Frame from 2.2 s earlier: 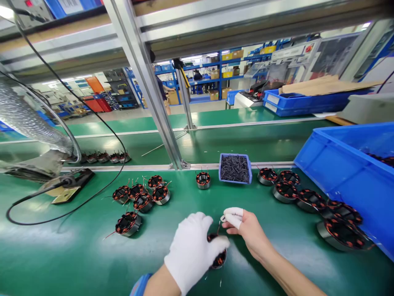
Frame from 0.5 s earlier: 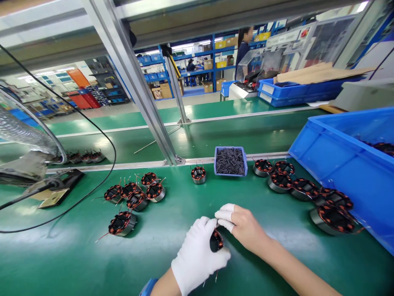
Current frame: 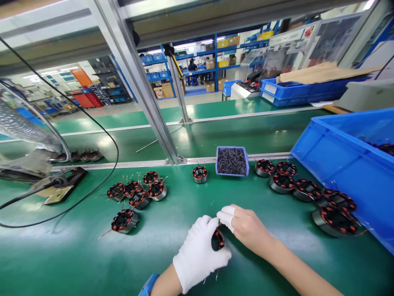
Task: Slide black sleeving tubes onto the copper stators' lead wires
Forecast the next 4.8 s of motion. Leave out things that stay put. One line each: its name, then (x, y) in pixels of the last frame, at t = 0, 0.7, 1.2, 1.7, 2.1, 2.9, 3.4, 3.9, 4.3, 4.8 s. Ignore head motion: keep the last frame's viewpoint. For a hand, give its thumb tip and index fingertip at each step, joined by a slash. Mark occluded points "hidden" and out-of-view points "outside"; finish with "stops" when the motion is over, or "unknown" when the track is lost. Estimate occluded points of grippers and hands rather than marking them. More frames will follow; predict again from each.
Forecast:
copper-wound stator: (215, 240) (218, 242) (225, 241) (221, 240) (218, 241) (216, 242) (216, 243) (214, 242) (221, 226) (222, 228)
bunch of black sleeving tubes: hidden hidden hidden (235, 232) (232, 232) (231, 232) (230, 232) (229, 231) (265, 213) (247, 222)
left hand: (224, 249)/(221, 235) (225, 261)/(204, 210) (235, 264)/(204, 212) (211, 231)/(214, 230) (210, 226)/(215, 227) (208, 227)/(217, 229) (210, 230)/(217, 232) (208, 227)/(213, 217) (231, 249)/(226, 218) (227, 219)/(223, 212)
right hand: (226, 219)/(218, 218) (214, 223)/(214, 232) unknown

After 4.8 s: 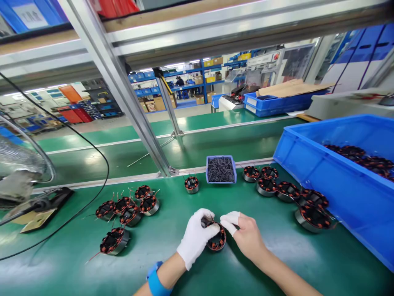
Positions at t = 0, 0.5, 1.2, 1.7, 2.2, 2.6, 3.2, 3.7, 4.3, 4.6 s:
copper-wound stator: (215, 238) (220, 235) (199, 207) stops
copper-wound stator: (149, 205) (149, 205) (153, 209) (183, 224) (224, 243) (223, 243) (222, 243) (223, 243) (224, 243) (228, 247)
bunch of black sleeving tubes: (236, 227) (229, 216) hidden hidden hidden hidden hidden hidden hidden hidden
left hand: (218, 227)/(215, 220) (213, 219)/(209, 223) (157, 214)/(157, 211) unknown
right hand: (225, 221)/(219, 223) (218, 213)/(215, 214) (207, 190)/(204, 184) unknown

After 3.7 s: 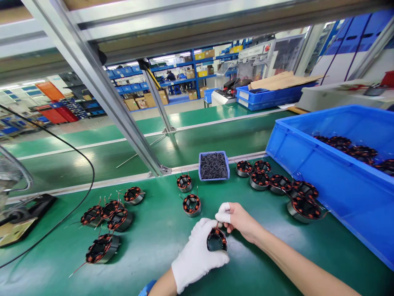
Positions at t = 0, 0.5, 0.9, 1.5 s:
copper-wound stator: (217, 242) (218, 242) (221, 247) (223, 249)
left hand: (225, 259)/(226, 231) (226, 265)/(221, 229) (231, 278)/(209, 213) (236, 288)/(208, 218)
right hand: (215, 217)/(219, 219) (223, 218)/(216, 219) (227, 221)/(218, 221) unknown

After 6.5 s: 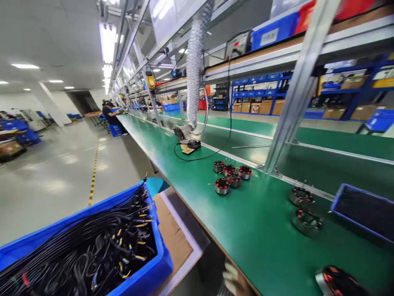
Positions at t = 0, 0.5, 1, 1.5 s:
copper-wound stator: (340, 284) (340, 284) (340, 284) (323, 264)

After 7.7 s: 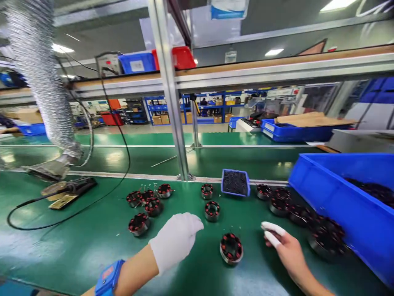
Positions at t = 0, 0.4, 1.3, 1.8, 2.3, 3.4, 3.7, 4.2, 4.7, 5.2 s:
copper-wound stator: (139, 224) (139, 224) (139, 224) (143, 226) (214, 260) (224, 275) (223, 274) (223, 273) stops
bunch of black sleeving tubes: hidden hidden hidden hidden hidden (233, 240) (232, 243) (241, 240) hidden hidden
left hand: (198, 243)/(208, 233) (228, 234)/(230, 232) (228, 216)/(223, 202) (152, 233)/(145, 230) (207, 283)/(215, 268) (228, 251)/(230, 255) (228, 249)/(230, 255) (228, 250)/(233, 251) (229, 253)/(232, 247) (230, 288)/(211, 232)
right hand: (266, 232)/(264, 226) (248, 235)/(243, 228) (253, 203)/(251, 201) (233, 184)/(231, 182) (237, 179)/(235, 180) (232, 232)/(231, 233) (228, 237)/(225, 235) (232, 238)/(225, 233) (238, 244)/(230, 245) (228, 247)/(229, 255)

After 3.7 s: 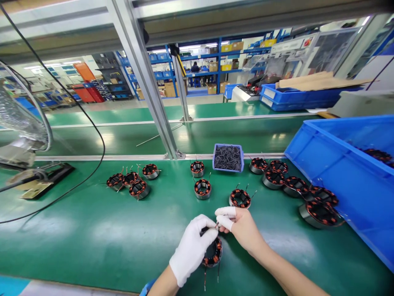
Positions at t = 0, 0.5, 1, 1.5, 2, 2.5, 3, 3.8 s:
copper-wound stator: (211, 251) (211, 250) (210, 251) (211, 247) (213, 248) (213, 243) (216, 248) (218, 248)
bunch of black sleeving tubes: (220, 223) (230, 219) hidden hidden hidden (231, 229) (228, 233) (265, 238)
left hand: (215, 230)/(217, 235) (216, 231)/(220, 231) (216, 234)/(221, 226) (216, 266)/(199, 212) (218, 267)/(201, 214) (209, 226)/(212, 227) (212, 235)/(220, 238) (226, 278)/(236, 238)
right hand: (216, 218)/(213, 215) (221, 218)/(213, 212) (227, 223)/(219, 224) (217, 226)/(217, 233) (209, 231)/(221, 235) (220, 228)/(214, 228) (221, 229)/(215, 237) (248, 235)/(245, 244)

